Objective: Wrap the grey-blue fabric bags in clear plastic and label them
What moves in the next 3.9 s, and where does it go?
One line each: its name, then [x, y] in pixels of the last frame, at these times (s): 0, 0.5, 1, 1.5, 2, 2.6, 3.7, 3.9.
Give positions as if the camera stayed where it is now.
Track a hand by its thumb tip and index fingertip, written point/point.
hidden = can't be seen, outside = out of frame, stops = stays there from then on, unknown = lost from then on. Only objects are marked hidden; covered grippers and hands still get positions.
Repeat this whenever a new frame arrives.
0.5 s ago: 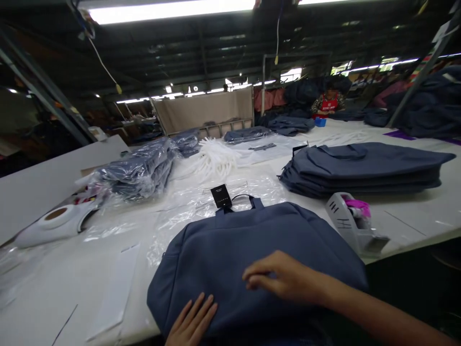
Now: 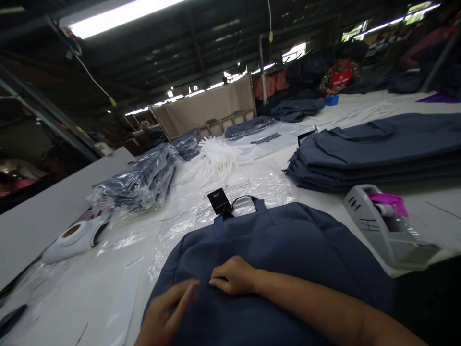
grey-blue fabric bag: [263, 274] [263, 274] [263, 274] [263, 274] [263, 274] [263, 274] [254, 285] [254, 283]
black hang tag: [219, 201] [223, 203] [205, 205] [214, 249] [217, 246] [218, 249] [218, 257] [218, 257]
left hand: [190, 292]/[202, 282] [225, 200]/[224, 204] [197, 199]/[197, 201] [218, 252]/[208, 242] [233, 198]/[230, 202] [224, 281]/[235, 262] [259, 297]/[254, 269] [256, 295]/[251, 269]
right hand: [213, 286]/[212, 285] [213, 288]/[211, 286] [216, 258]/[214, 263] [220, 256]/[215, 241] [220, 259]/[214, 245] [226, 268]/[217, 262] [289, 329]/[275, 312] [284, 338]/[272, 313]

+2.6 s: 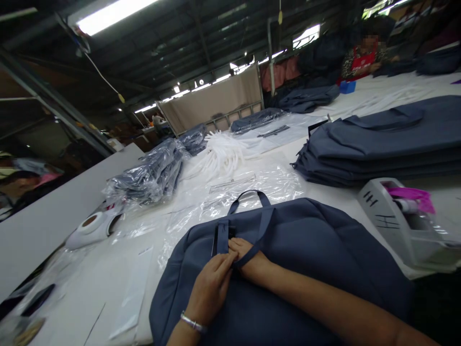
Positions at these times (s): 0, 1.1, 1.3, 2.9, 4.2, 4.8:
grey-blue fabric bag: [277, 269] [258, 279] [257, 277] [251, 278] [265, 258] [280, 248]
left hand: [227, 271]/[239, 254] [262, 289]/[257, 261] [259, 286]/[254, 261] [233, 290]/[238, 270] unknown
right hand: [230, 259]/[221, 253] [292, 321]/[279, 304] [286, 330]/[275, 304] [237, 320]/[235, 316] [217, 241]/[218, 251] [214, 251]/[214, 254]

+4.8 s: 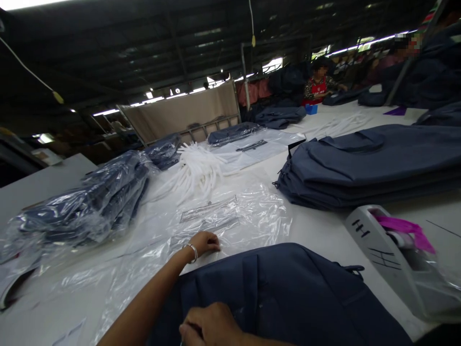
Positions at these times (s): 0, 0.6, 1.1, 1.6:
grey-blue fabric bag: [274, 303] [249, 310] stops
left hand: [221, 247]/[216, 247] [208, 216]/[208, 221] [207, 231]/[209, 226] [152, 266]/[156, 259]
right hand: [181, 335]/[182, 334] [214, 258]/[210, 251] [239, 216]/[230, 212] [282, 216]/[273, 209]

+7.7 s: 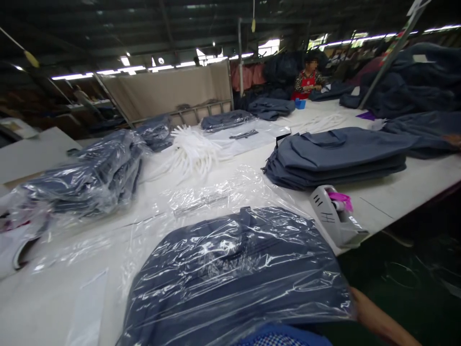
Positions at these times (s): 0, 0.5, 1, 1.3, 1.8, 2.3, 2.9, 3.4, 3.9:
grey-blue fabric bag: [238, 279] [224, 257] [224, 266] [223, 265] [195, 233] [193, 238] [206, 246] [206, 244] [225, 241]
clear plastic bag: [238, 274] [224, 258] [226, 268] [224, 266] [193, 231] [191, 236] [209, 247] [217, 247] [227, 257]
right hand: [337, 308]/[328, 303] [300, 255]/[281, 253] [280, 268]/[269, 260] [277, 263]/[268, 255] [264, 217]/[264, 213] [257, 217]/[253, 217] [319, 253]/[327, 238] [332, 294]/[313, 286] [266, 325]/[256, 317]

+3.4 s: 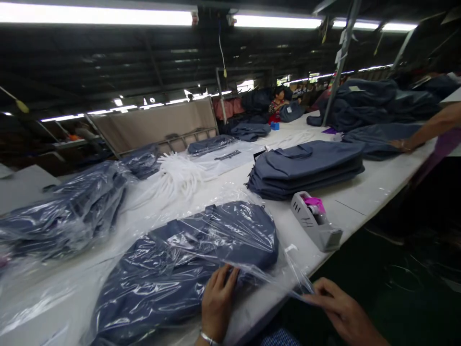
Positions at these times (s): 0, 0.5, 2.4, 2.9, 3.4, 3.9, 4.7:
grey-blue fabric bag: [187, 269] [204, 260] hidden hidden [191, 260] stops
clear plastic bag: [198, 269] [207, 277] [201, 259] [201, 268] [200, 279] stops
left hand: [222, 287]/[238, 267] [211, 317]/[214, 294] unknown
right hand: [319, 304]/[300, 298] outside [291, 275]/[286, 276] unknown

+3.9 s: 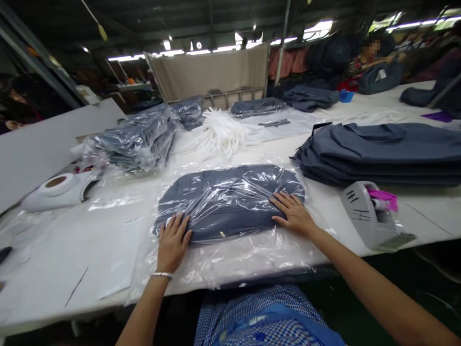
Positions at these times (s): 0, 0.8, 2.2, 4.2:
grey-blue fabric bag: [230, 202] [234, 203] [236, 201] [246, 204]
clear plastic bag: [230, 221] [235, 220] [239, 223] [249, 219]
left hand: [188, 232]/[187, 217] [196, 276]/[198, 268] [231, 237]/[241, 228] [124, 323]/[128, 304]
right hand: [275, 216]/[271, 199] [277, 219]/[270, 214] [256, 286]/[252, 288] unknown

